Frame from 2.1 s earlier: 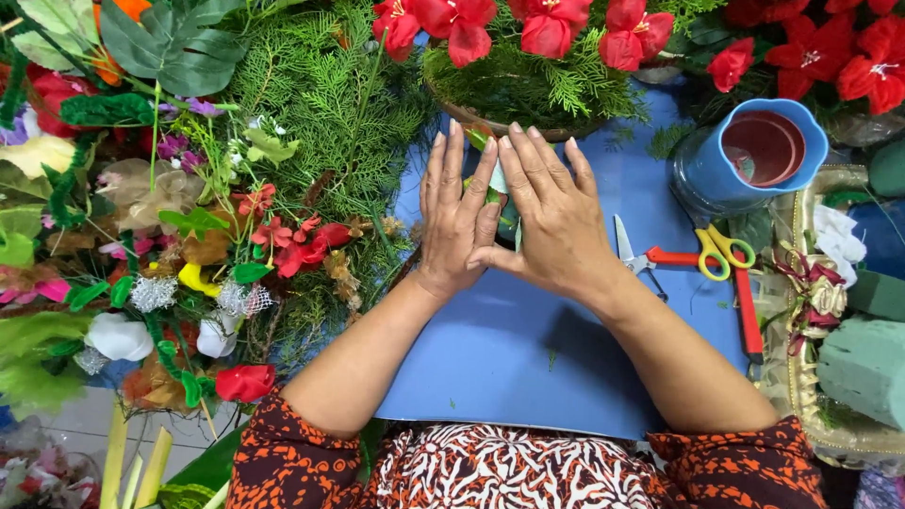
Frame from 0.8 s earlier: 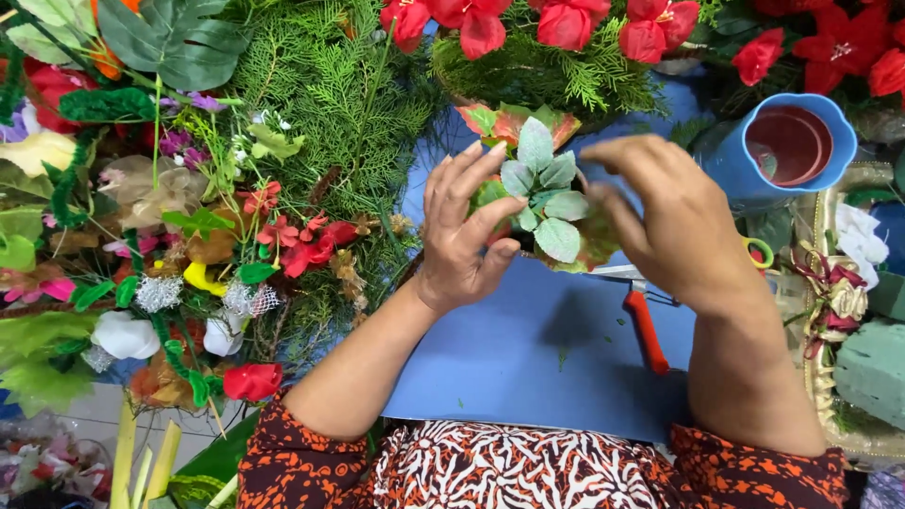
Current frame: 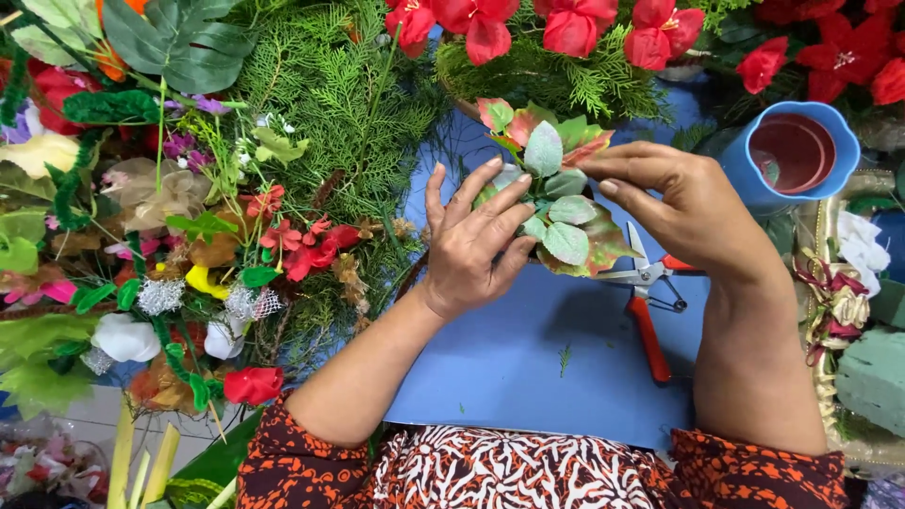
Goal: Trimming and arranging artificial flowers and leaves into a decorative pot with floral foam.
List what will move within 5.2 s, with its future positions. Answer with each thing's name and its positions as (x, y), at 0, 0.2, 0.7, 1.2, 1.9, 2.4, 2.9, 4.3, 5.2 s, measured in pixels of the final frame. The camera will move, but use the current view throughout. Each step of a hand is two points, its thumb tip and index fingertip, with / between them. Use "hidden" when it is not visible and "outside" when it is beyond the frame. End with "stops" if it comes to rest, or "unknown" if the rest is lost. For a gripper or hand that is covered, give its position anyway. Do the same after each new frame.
left hand: (533, 238)/(532, 209) (525, 238)/(533, 197) (492, 209)/(480, 145) (488, 195)/(475, 151) (457, 186)/(464, 152) (463, 165)/(489, 169) (483, 193)/(496, 164) (478, 181)/(484, 173) (468, 173)/(489, 161)
right hand: (603, 182)/(577, 167) (598, 193)/(574, 169) (607, 173)/(591, 139) (619, 174)/(584, 156) (615, 191)/(580, 161) (630, 164)/(607, 192) (609, 210)/(605, 221) (596, 175)/(572, 174) (610, 165)/(595, 163)

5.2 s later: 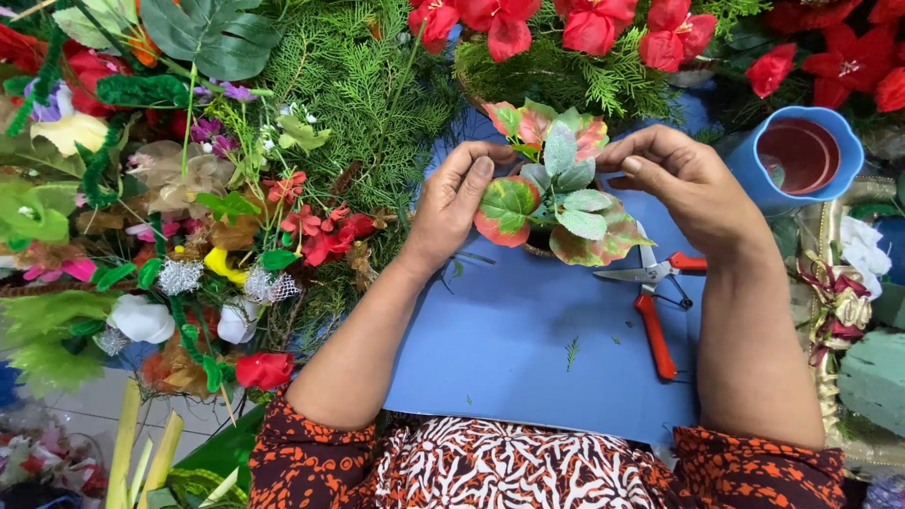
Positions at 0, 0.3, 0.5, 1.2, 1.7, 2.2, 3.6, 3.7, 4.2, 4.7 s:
small pot with artificial leaves: (553, 212) (553, 212) (549, 213) (539, 222) (534, 222) (534, 220) stops
red and green leaf sprig: (544, 127) (545, 127) (550, 127) (546, 137) (545, 136) (546, 135) (595, 114) (596, 119) stops
left hand: (490, 163)/(509, 154) (467, 149)/(509, 161) (486, 172)/(505, 165) (494, 239)/(508, 204) (514, 241)/(516, 200) (516, 239)/(520, 204) (520, 235)/(512, 196) stops
right hand: (625, 161)/(610, 159) (615, 171)/(593, 169) (608, 177)/(594, 174) (562, 187)/(557, 169) (546, 194)/(539, 172) (546, 188)/(539, 166) (574, 161)/(572, 174) (571, 167)/(570, 175) (570, 169)/(570, 172) (568, 162)/(571, 162)

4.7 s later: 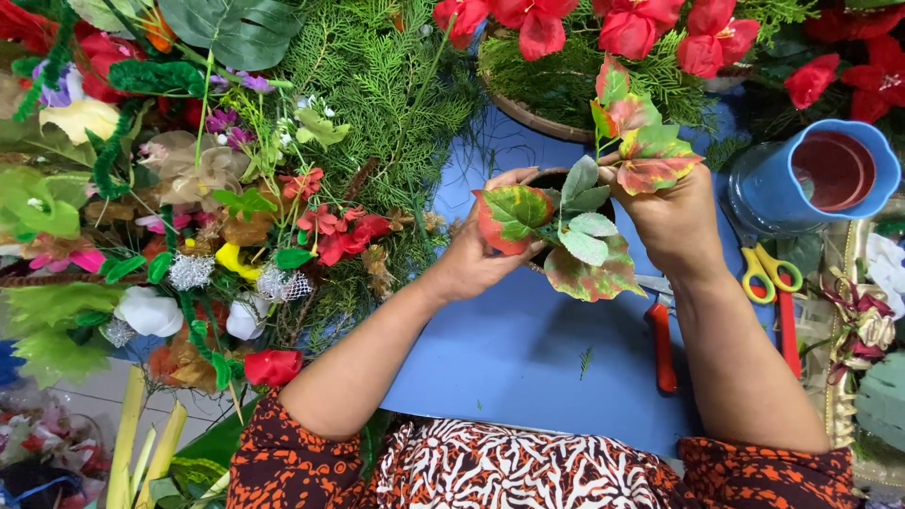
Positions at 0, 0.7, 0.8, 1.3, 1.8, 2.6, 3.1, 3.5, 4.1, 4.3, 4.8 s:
red and green leaf sprig: (636, 127) (627, 131) (627, 132) (627, 142) (615, 148) (607, 151) stops
left hand: (540, 242)/(540, 204) (538, 244)/(532, 182) (538, 245)/(531, 182) (538, 242)/(533, 187) (535, 238)/(540, 201) (540, 271)/(506, 142) (554, 206)/(577, 149) (549, 167)/(561, 162) (567, 183)/(564, 170) (555, 176)/(557, 170) (548, 174)/(552, 173)
right hand: (594, 170)/(597, 170) (593, 171)/(600, 185) (593, 169)/(600, 184) (614, 184)/(612, 188) (599, 189)/(613, 193) (597, 193)/(601, 187) (592, 193)/(598, 192) (585, 198)/(594, 193) (586, 202)/(590, 199) (584, 205)/(587, 193) (588, 199)/(590, 189)

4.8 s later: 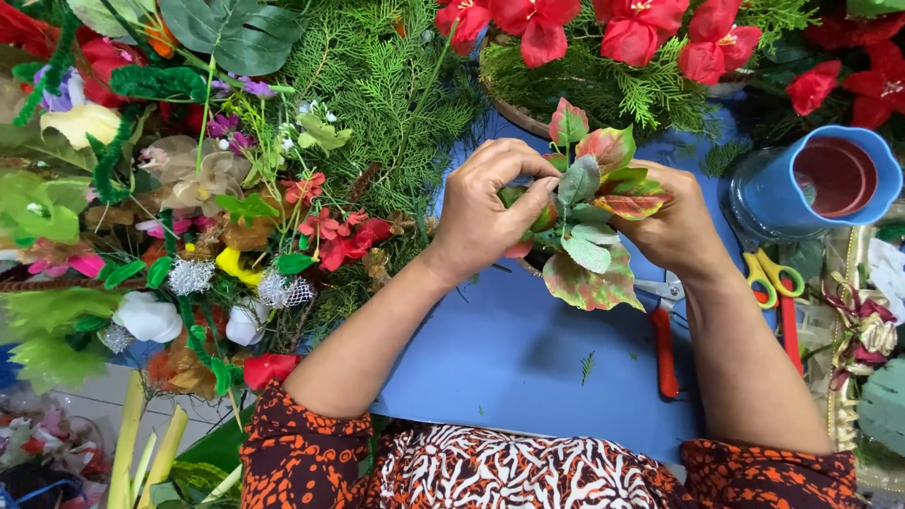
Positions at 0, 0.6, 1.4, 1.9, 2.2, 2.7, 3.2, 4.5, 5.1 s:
left hand: (552, 177)/(555, 176) (543, 184)/(542, 142) (530, 207)/(525, 148) (477, 192)/(496, 168) (505, 239)/(520, 176) (534, 279)/(538, 208) (558, 255)/(554, 204) (567, 253)/(559, 208) (569, 259)/(554, 190)
right hand: (590, 203)/(593, 192) (675, 164)/(657, 152) (650, 232)/(646, 150) (655, 220)/(651, 200) (618, 259)/(615, 200) (593, 277)/(606, 199) (594, 262)/(620, 201) (594, 257)/(612, 201) (595, 257)/(609, 204)

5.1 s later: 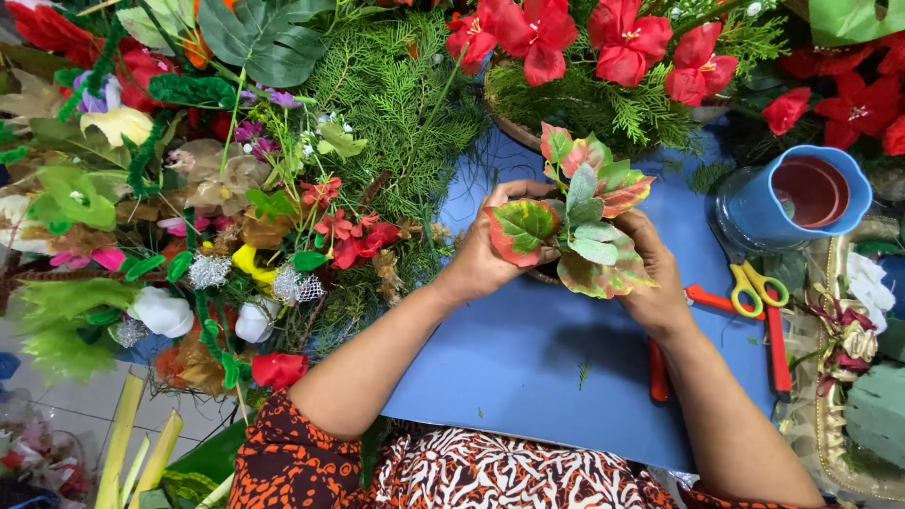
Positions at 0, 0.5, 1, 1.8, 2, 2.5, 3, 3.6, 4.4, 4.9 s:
red and green leaf sprig: (594, 160) (594, 161) (595, 162) (596, 165) (593, 164) (595, 163) (595, 161) (562, 155) stops
red and orange artificial flower bunch: hidden hidden hidden hidden hidden hidden (362, 22) (431, 35) (708, 132) (625, 155)
left hand: (569, 261)/(554, 196) (557, 256)/(543, 197) (545, 256)/(548, 199) unknown
right hand: (593, 262)/(605, 213) (584, 272)/(601, 211) (585, 268)/(600, 213) (592, 266)/(603, 213) (592, 267)/(601, 218) (590, 270)/(600, 213) (592, 267)/(602, 212) (693, 227)/(696, 188) (672, 173)/(654, 108) (656, 211)/(662, 133)

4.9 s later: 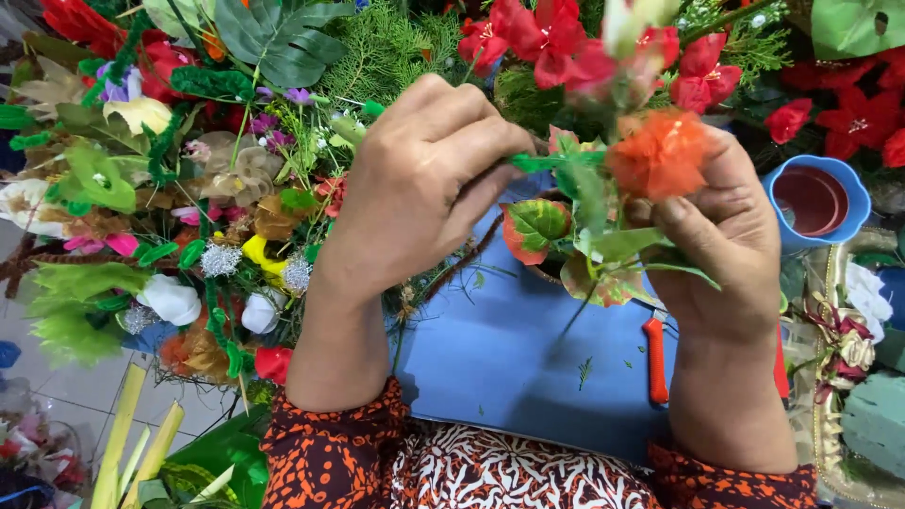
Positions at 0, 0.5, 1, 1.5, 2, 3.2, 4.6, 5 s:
small pot with artificial leaves: (568, 240) (568, 240) (568, 240) (568, 240) (569, 239) (638, 248) stops
red and orange artificial flower bunch: (636, 148) (644, 178) (665, 163) (863, 159) outside (748, 184) (717, 167) (732, 152)
left hand: (531, 159)/(526, 145) (535, 156)/(541, 152) (546, 157)/(556, 150) (518, 194)/(493, 201) (538, 290)/(528, 234) (684, 309)/(653, 179) (659, 193)/(677, 174) (676, 185)/(690, 146)
right hand: (664, 204)/(670, 131) (611, 258)/(601, 163) (667, 211)/(656, 156) (891, 160)/(815, 132) outside (706, 252)/(722, 197) (701, 216)/(697, 179) (709, 203)/(713, 140)

